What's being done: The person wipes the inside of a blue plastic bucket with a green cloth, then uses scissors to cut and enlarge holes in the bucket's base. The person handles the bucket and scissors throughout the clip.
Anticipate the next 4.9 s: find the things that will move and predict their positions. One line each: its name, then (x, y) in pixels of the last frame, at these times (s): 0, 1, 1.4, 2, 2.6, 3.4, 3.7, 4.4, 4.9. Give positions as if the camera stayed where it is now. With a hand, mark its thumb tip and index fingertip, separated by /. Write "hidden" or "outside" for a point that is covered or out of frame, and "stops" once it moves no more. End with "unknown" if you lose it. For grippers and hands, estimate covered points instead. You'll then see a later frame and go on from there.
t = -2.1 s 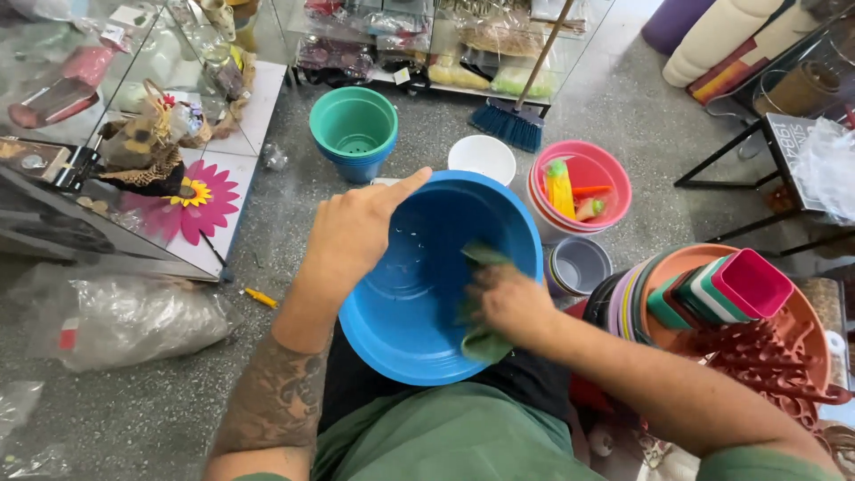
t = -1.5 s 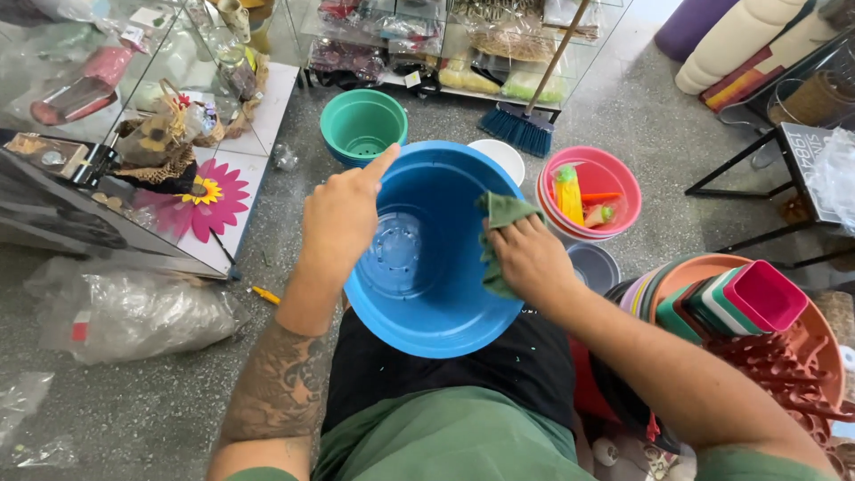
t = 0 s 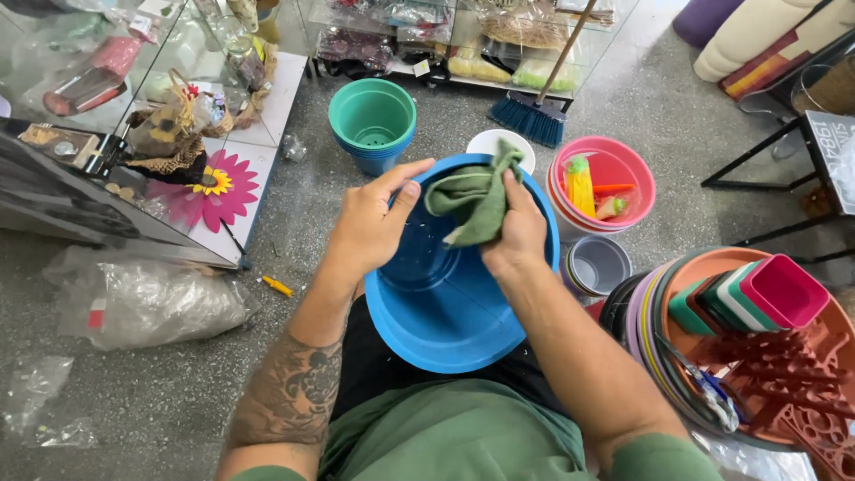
blue plastic bucket: (457, 265) (467, 274) (471, 293) (469, 288) (458, 284) (448, 246) (450, 243) (459, 270) (453, 252)
green cloth: (474, 196) (416, 343) (402, 322) (442, 245) (510, 216) (504, 286) (484, 360) (474, 166) (521, 239)
left hand: (412, 183)/(432, 164) (439, 186)/(455, 166) (444, 199)/(470, 187) (445, 225)/(456, 180) (432, 212)/(449, 176) (391, 182)/(400, 143) (388, 185)/(396, 144) (415, 198)/(429, 161) (400, 189)/(410, 152)
right hand: (509, 170)/(500, 177) (422, 377)/(421, 346) (376, 309)/(392, 294) (470, 195)/(461, 200) (515, 211)/(531, 202) (524, 275)/(553, 275) (489, 339)/(504, 319) (451, 176)/(434, 159) (536, 224)/(541, 197)

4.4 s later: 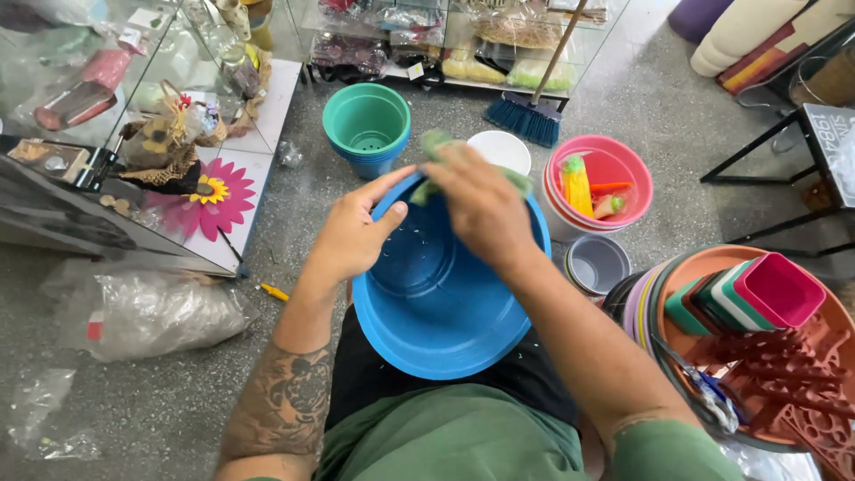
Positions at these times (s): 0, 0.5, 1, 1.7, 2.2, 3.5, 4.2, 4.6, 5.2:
blue plastic bucket: (449, 275) (443, 257) (438, 248) (424, 242) (416, 236) (461, 283) (424, 271) (434, 277) (420, 254)
green cloth: (461, 170) (514, 241) (458, 345) (428, 338) (498, 288) (389, 245) (448, 231) (393, 349) (489, 237)
left hand: (403, 204)/(416, 167) (387, 195)/(397, 158) (372, 186)/(376, 154) (353, 186)/(357, 152) (339, 182)/(342, 149) (378, 226)/(413, 200) (363, 228)/(378, 178) (377, 217)/(389, 177) (362, 205)/(365, 169)
right hand: (439, 180)/(421, 164) (528, 226)/(533, 199) (478, 348)/(498, 340) (424, 372)/(416, 328) (499, 323)/(481, 272) (391, 221)/(386, 205) (448, 225)/(436, 225) (396, 358)/(372, 349) (525, 253)/(494, 234)

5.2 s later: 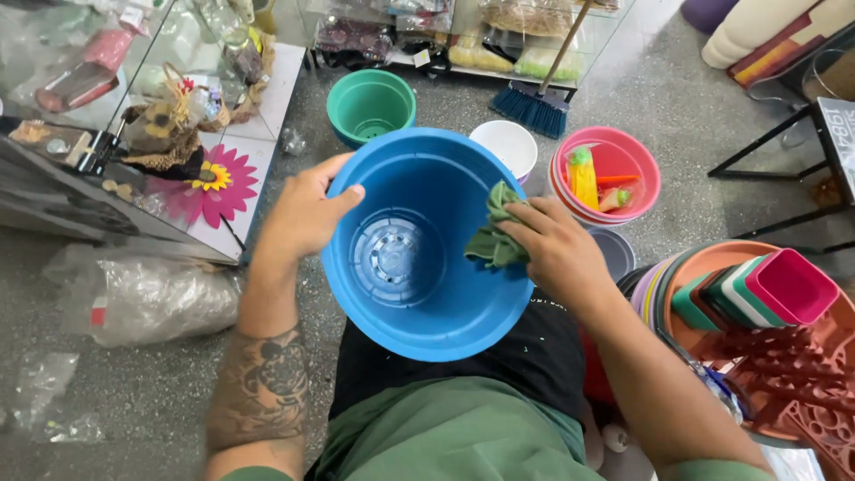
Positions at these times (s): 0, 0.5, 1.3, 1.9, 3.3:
blue plastic bucket: (427, 244) (464, 272) (463, 278) (460, 282) (446, 210)
green cloth: (497, 228) (436, 347) (479, 226) (424, 222) (517, 246)
left hand: (370, 193)/(372, 157) (417, 204)/(436, 155) (409, 217)/(439, 162) (415, 203)/(431, 160) (426, 267)/(394, 280)
right hand: (533, 245)/(502, 225) (455, 361)/(428, 344) (495, 230)/(494, 232) (406, 222)/(411, 202) (521, 236)/(524, 235)

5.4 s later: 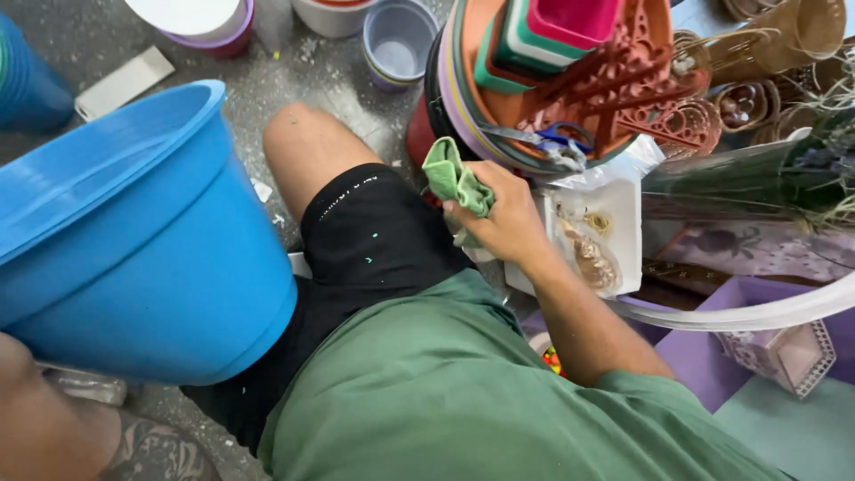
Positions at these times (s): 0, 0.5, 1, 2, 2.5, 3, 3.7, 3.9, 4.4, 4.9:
blue plastic bucket: hidden hidden (152, 270) (387, 324) (367, 320) (365, 324) (145, 250) (213, 233) (296, 302) (274, 266)
green cloth: (456, 179) (586, 150) (596, 133) (592, 131) (591, 128) (567, 158) stops
blue-handled scissors: (548, 142) (548, 142) (548, 142) (548, 142) (548, 142) (568, 146) (596, 152) (487, 185) (389, 186) (331, 127)
right hand: (445, 201)/(449, 171) (577, 136)/(577, 106) (517, 164)/(533, 149) (533, 161)/(543, 139) (527, 165)/(532, 133) (549, 137)/(553, 123) (637, 129)/(616, 127) (474, 230)/(477, 175) (363, 225)/(345, 186) (301, 162)/(274, 125)

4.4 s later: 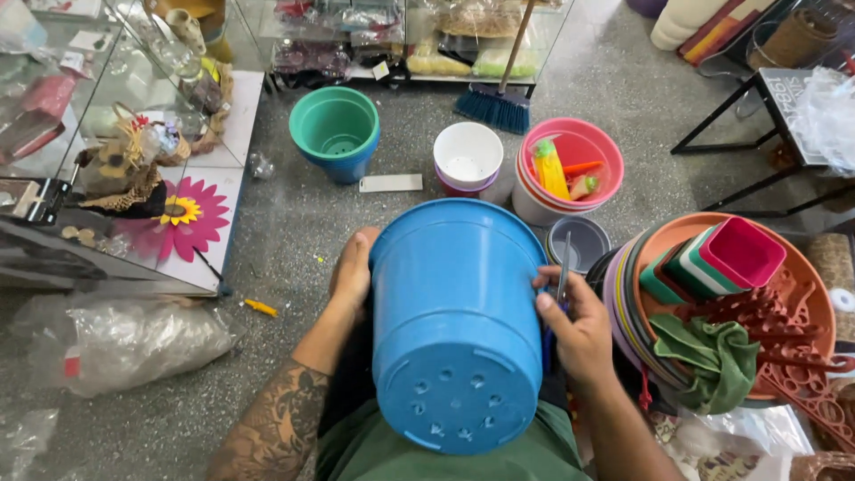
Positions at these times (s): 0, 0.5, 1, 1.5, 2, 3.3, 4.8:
blue plastic bucket: (457, 325) (453, 300) (454, 287) (448, 295) stops
blue-handled scissors: (558, 294) (540, 243) (546, 271) (581, 284) (610, 247) (460, 236) (455, 196)
left hand: (360, 233)/(373, 252) (376, 245)/(373, 245) (461, 296)/(461, 223) (474, 283)/(476, 266) (494, 311)/(453, 219) (485, 282)/(465, 242) (484, 279)/(445, 225)
right hand: (542, 296)/(542, 271) (527, 246)/(522, 224) (533, 275)/(541, 236) (613, 336)/(626, 279) (642, 248)/(666, 201) (445, 233)/(430, 236) (425, 163)/(436, 189)

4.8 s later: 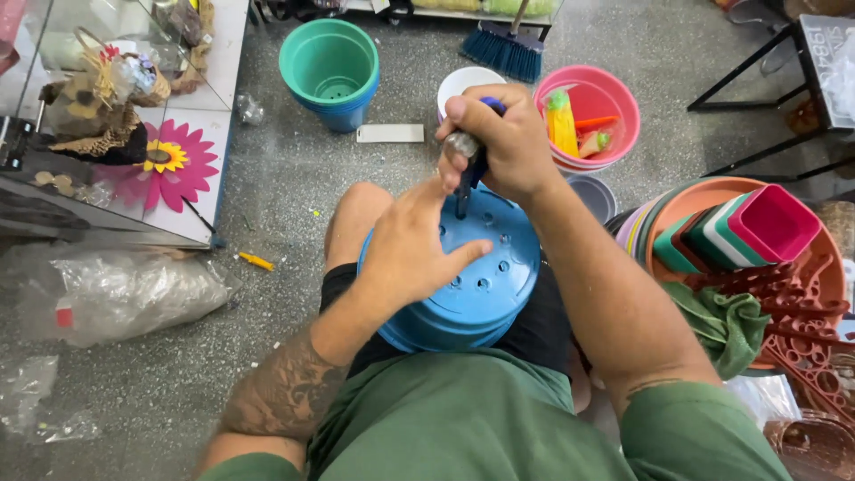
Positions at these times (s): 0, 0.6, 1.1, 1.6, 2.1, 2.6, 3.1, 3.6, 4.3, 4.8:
blue plastic bucket: (452, 267) (444, 281) (443, 289) (443, 283) (446, 285) (442, 286) (442, 281) (445, 276) (442, 277) (437, 284)
blue-handled scissors: (470, 154) (449, 150) (454, 187) (448, 184) (453, 232) (460, 215) (478, 162) (462, 163) (449, 168) (449, 157)
left hand: (495, 246)/(454, 185) (475, 238)/(448, 199) (473, 229)/(459, 197) (476, 228)/(455, 194) (482, 236)/(463, 187) (467, 227)/(443, 203) (476, 229)/(449, 192) (483, 231)/(446, 184) (488, 232)/(448, 201) (474, 228)/(447, 199)
right hand: (437, 113)/(448, 144) (424, 155)/(447, 132) (412, 211)/(425, 152) (453, 176)/(411, 144) (464, 192)/(421, 239) (417, 213)/(461, 219) (457, 163)/(480, 90) (509, 137)/(427, 95) (415, 138)/(423, 154) (419, 155)/(437, 151)

